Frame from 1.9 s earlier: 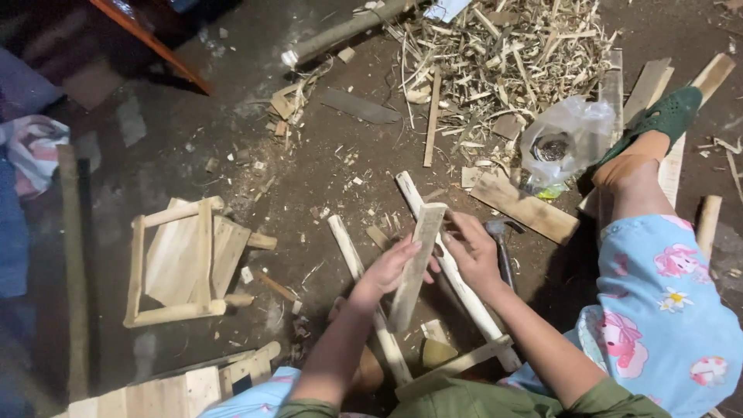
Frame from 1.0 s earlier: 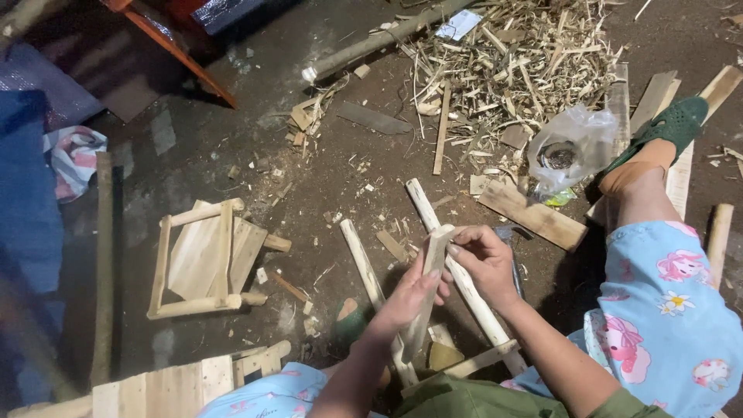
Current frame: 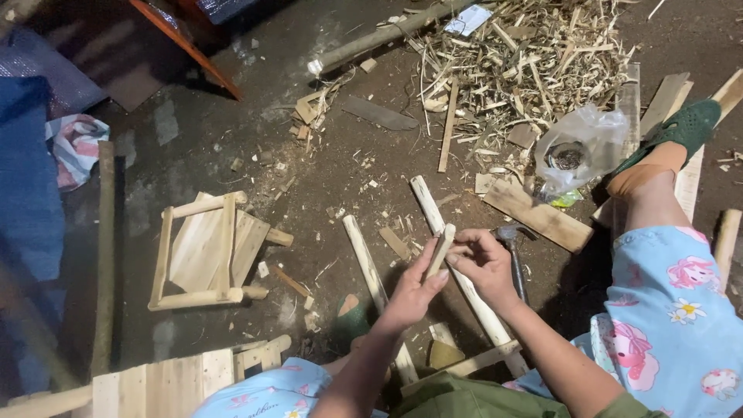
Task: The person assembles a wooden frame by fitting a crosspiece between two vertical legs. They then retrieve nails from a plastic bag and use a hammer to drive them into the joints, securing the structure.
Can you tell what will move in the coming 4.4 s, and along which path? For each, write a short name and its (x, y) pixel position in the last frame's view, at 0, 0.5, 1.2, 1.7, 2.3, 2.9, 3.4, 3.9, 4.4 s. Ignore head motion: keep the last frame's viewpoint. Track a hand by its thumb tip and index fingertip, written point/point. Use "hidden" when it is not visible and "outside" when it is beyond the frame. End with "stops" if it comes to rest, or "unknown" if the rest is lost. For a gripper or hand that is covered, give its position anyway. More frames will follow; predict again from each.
flat wooden slat: (439, 255) (430, 295) (439, 250) (403, 263) (396, 231) (399, 224) (406, 228) (405, 219) (409, 223)
claw hammer: (515, 265) (515, 265) (515, 265) (517, 268) (513, 254) (472, 241) (471, 237) (470, 236) (461, 232)
left hand: (451, 273)/(442, 237) (444, 271)/(441, 244) (454, 268)/(437, 241) (427, 259)/(425, 250) (412, 236)/(414, 237) (415, 226)/(416, 228) (421, 227)/(421, 229) (416, 225)/(418, 224) (415, 229)/(422, 222)
right hand: (448, 258)/(457, 237) (455, 248)/(458, 241) (477, 241)/(476, 250) (515, 285)/(528, 275) (507, 266)/(511, 255) (474, 257)/(475, 236) (472, 250)/(471, 228) (461, 257)/(477, 234) (459, 263)/(456, 246)

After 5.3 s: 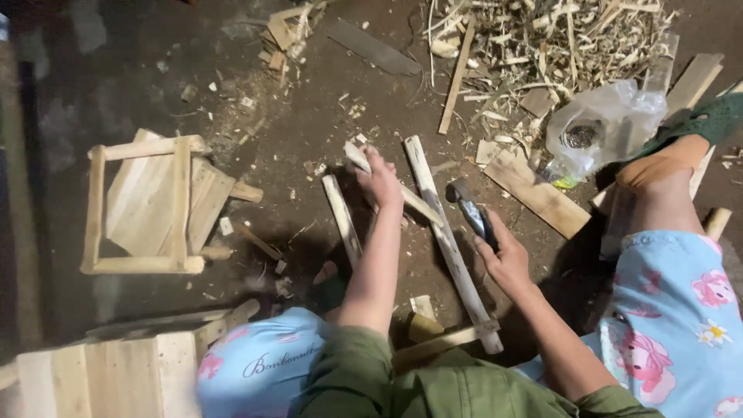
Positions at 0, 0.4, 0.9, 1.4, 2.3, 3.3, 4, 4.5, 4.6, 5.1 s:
flat wooden slat: (395, 185) (400, 180) (395, 180) (394, 177) (392, 177) (388, 184) (381, 206) (395, 222) (397, 229) (409, 240)
claw hammer: (477, 221) (466, 227) (468, 214) (465, 215) (464, 221) (461, 224) (513, 243) (514, 264) stops
left hand: (370, 150)/(366, 149) (374, 143)/(375, 145) (373, 139)/(368, 143) (373, 140)/(368, 143) (370, 145)/(368, 148) (363, 149)/(368, 153) (334, 190)/(342, 185) (346, 206)/(350, 200) (353, 210)/(357, 204) (359, 225)/(360, 222)
right hand: (472, 244)/(484, 215) (470, 244)/(470, 222) (473, 234)/(474, 214) (469, 237)/(470, 216) (468, 239)/(469, 218) (468, 238)/(469, 220) (506, 248)/(517, 243) (467, 230)/(474, 212) (461, 236)/(468, 219) (472, 246)/(472, 235)

